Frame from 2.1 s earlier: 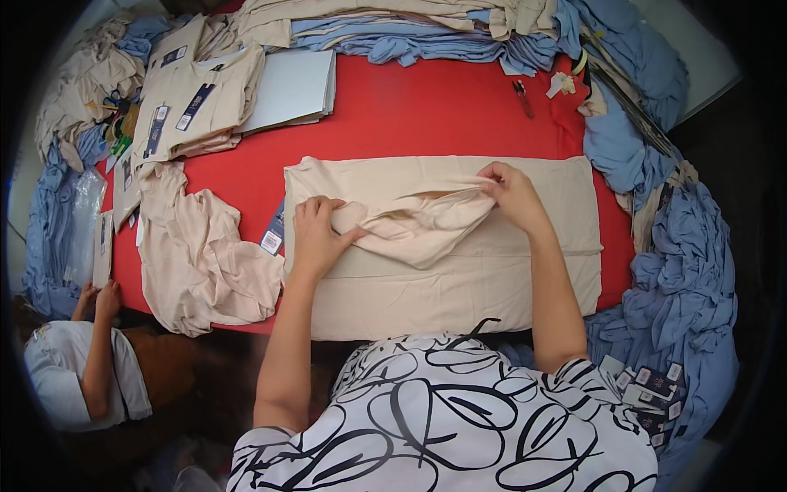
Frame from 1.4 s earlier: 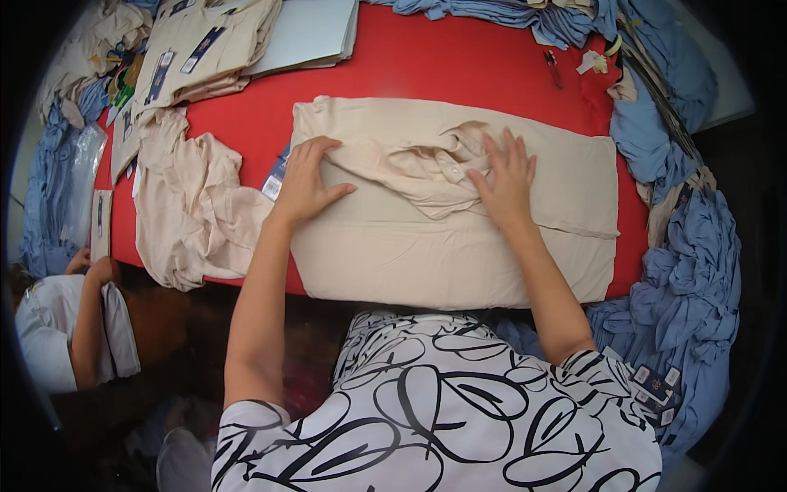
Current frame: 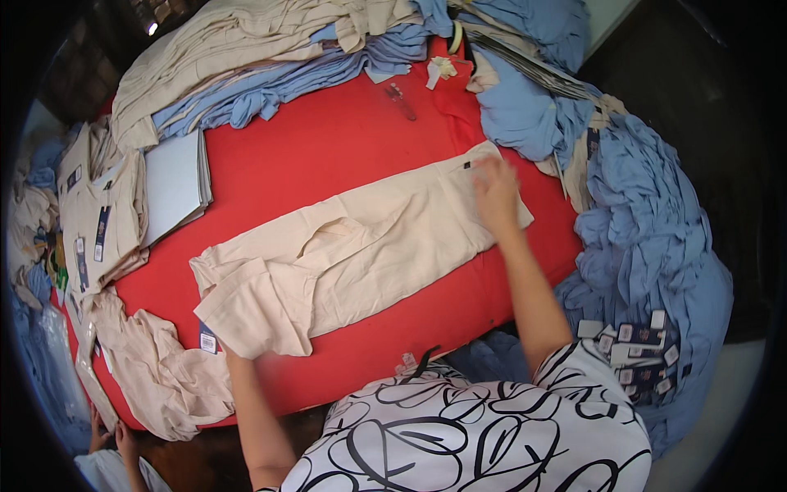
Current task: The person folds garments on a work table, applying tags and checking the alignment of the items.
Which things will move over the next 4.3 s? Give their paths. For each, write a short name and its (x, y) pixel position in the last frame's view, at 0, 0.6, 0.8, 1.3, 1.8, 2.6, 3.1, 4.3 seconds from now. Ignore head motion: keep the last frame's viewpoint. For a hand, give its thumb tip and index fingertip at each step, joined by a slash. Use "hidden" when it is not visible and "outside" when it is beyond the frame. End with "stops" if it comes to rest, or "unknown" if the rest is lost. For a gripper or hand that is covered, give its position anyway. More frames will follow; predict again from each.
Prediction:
beige shirt with hang tag: (363, 246) (332, 257) (326, 258) (294, 265) (343, 256) (362, 250) (365, 248) (325, 258)
left hand: (231, 299)/(228, 287) (221, 295)/(232, 279) (219, 288)/(227, 281) (219, 284)/(220, 278) (216, 287)/(213, 277) (353, 268)/(331, 243) (341, 297)/(331, 284) (261, 263)/(262, 257)
right hand: (474, 179)/(478, 158) (248, 319)/(230, 286) (242, 280)/(236, 263) (302, 205)/(263, 214) (424, 237)/(400, 224) (367, 250)/(342, 252) (361, 291)/(349, 282) (389, 226)/(360, 215)

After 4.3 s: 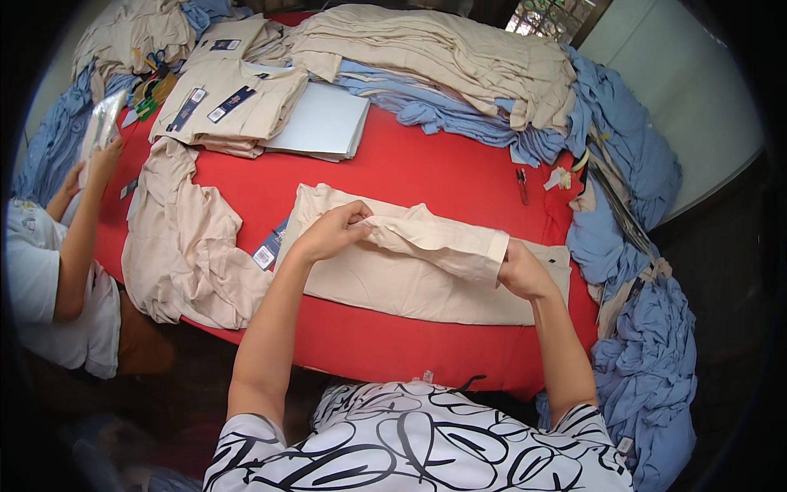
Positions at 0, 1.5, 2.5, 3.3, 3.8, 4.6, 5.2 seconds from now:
red-handled thread snips: (523, 186) (523, 186) (523, 184) (468, 295) (439, 324) (441, 317) (465, 297)
left hand: (371, 230)/(371, 226) (406, 233)/(403, 236) (416, 239)/(419, 244) (440, 283)/(441, 283) (433, 282)/(428, 277) (438, 285)/(433, 279) (438, 284)/(441, 279)
right hand: (485, 264)/(469, 244) (417, 233)/(415, 235) (518, 188)/(528, 185) (451, 288)/(453, 287) (437, 310)/(428, 315) (441, 302)/(433, 309) (453, 286)/(453, 280)

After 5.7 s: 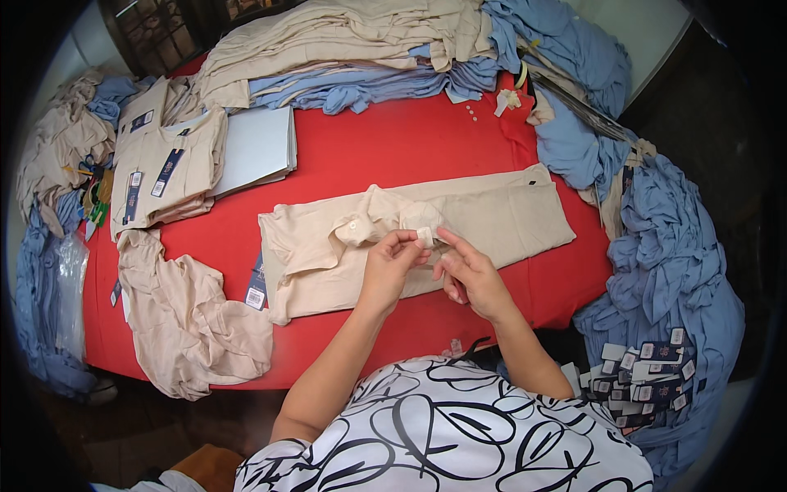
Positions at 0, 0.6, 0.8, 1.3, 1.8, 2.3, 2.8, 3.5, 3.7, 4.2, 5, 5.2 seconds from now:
red-handled thread snips: (456, 285) (448, 275) (449, 274) (448, 273) (442, 268) (439, 268) (448, 246) (449, 244) (449, 244) (457, 247) (462, 250) (463, 237)
left hand: (418, 238)/(422, 237) (421, 245)/(422, 243) (421, 247)/(422, 245) (422, 249)/(423, 249) (421, 242)/(428, 248) (418, 240)/(425, 246) (425, 238)/(428, 243) (433, 242)/(431, 249) (436, 245)/(433, 249) (441, 252)/(437, 255) (434, 254)/(431, 256) (432, 250)/(435, 253)
right hand: (445, 256)/(437, 234) (447, 257)/(430, 244) (448, 256)/(432, 244) (448, 257)/(432, 248) (440, 258)/(433, 247) (443, 262)/(430, 246) (454, 255)/(458, 238) (457, 252)/(461, 242) (459, 248)/(461, 239) (462, 257)/(463, 246) (462, 262)/(463, 242) (442, 249)/(448, 244)

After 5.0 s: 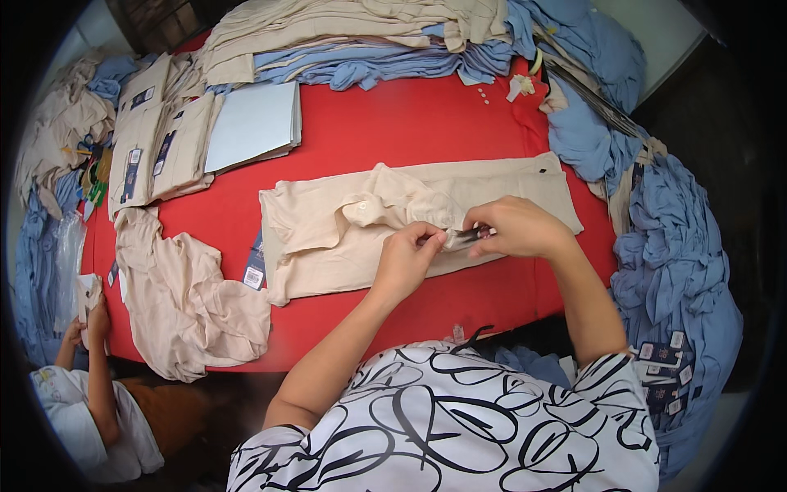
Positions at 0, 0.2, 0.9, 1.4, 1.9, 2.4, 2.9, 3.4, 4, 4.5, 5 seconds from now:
beige shirt with hang tag: (416, 223) (416, 222) (405, 217) (404, 218) (405, 217) (407, 216) (410, 218) (412, 220) (422, 217) (409, 219) (431, 218)
red-handled thread snips: (472, 235) (473, 221) (382, 199) (376, 199) (380, 197) (382, 200) (378, 198) (390, 190) (499, 104) stops
left hand: (443, 237)/(440, 239) (442, 234)/(444, 236) (367, 215)/(362, 204) (369, 209)/(366, 206) (366, 211)/(365, 206) (367, 213)/(365, 205) (367, 209)/(367, 206) (374, 210)/(364, 199) (365, 237)/(343, 207) (313, 236)/(306, 231) (297, 217)/(295, 200)
right hand: (472, 248)/(473, 227) (452, 234)/(458, 229) (375, 209)/(378, 204) (379, 205)/(380, 201) (376, 205)/(379, 201) (378, 207)/(381, 202) (378, 202)/(380, 197) (379, 207)/(384, 204) (500, 115)/(498, 97) (377, 248)/(362, 236) (529, 181)/(540, 166)

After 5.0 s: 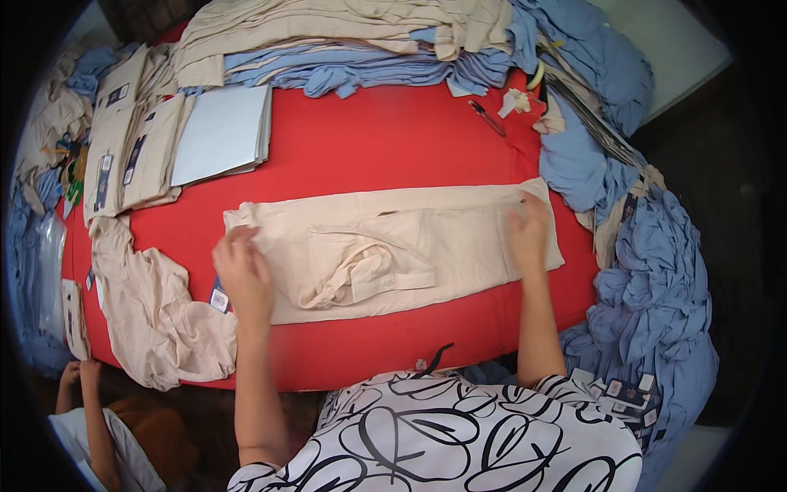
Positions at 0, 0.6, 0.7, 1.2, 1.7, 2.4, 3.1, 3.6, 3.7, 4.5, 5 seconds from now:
beige shirt with hang tag: (396, 252) (369, 252) (371, 252) (328, 258) (294, 254) (362, 229) (364, 224) (364, 224) (363, 225) (356, 250) (343, 255)
left hand: (256, 247)/(253, 230) (418, 265)/(415, 249) (406, 265)/(404, 251) (444, 235)/(432, 220) (240, 265)/(232, 267) (347, 300)/(337, 302) (308, 272)/(308, 273) (315, 275)/(313, 275) (314, 273)/(313, 275) (275, 280)/(273, 237) (276, 193)/(280, 181)
right hand: (509, 210)/(522, 194) (446, 266)/(454, 233) (443, 259)/(453, 232) (472, 243)/(448, 233) (354, 262)/(351, 222) (309, 228)/(295, 196) (412, 287)/(416, 278) (405, 281)/(418, 290) (410, 281)/(423, 293) (447, 286)/(443, 245) (382, 178)/(380, 174)

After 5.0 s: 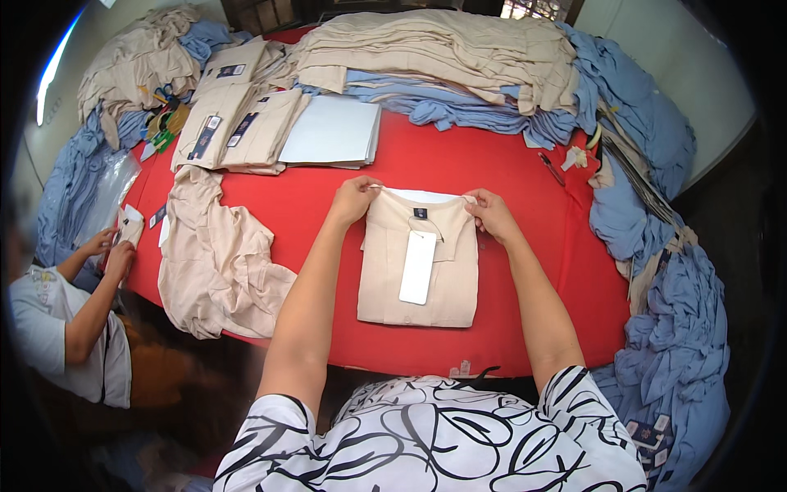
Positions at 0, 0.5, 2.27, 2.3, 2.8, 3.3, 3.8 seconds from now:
beige shirt with hang tag: (419, 258) (419, 260) (418, 264) (418, 264) (416, 268) (417, 274) (305, 190)
left hand: (375, 192)/(380, 184) (369, 197)/(374, 182) (383, 209)/(375, 203) (383, 207)/(374, 199) (380, 203)/(381, 195) (377, 213)/(375, 210) (256, 121)/(256, 112)
right hand: (465, 201)/(463, 198) (475, 202)/(465, 193) (401, 195)/(400, 190) (403, 194)/(401, 188) (458, 210)/(459, 205) (462, 210)/(462, 208) (350, 123)/(350, 118)

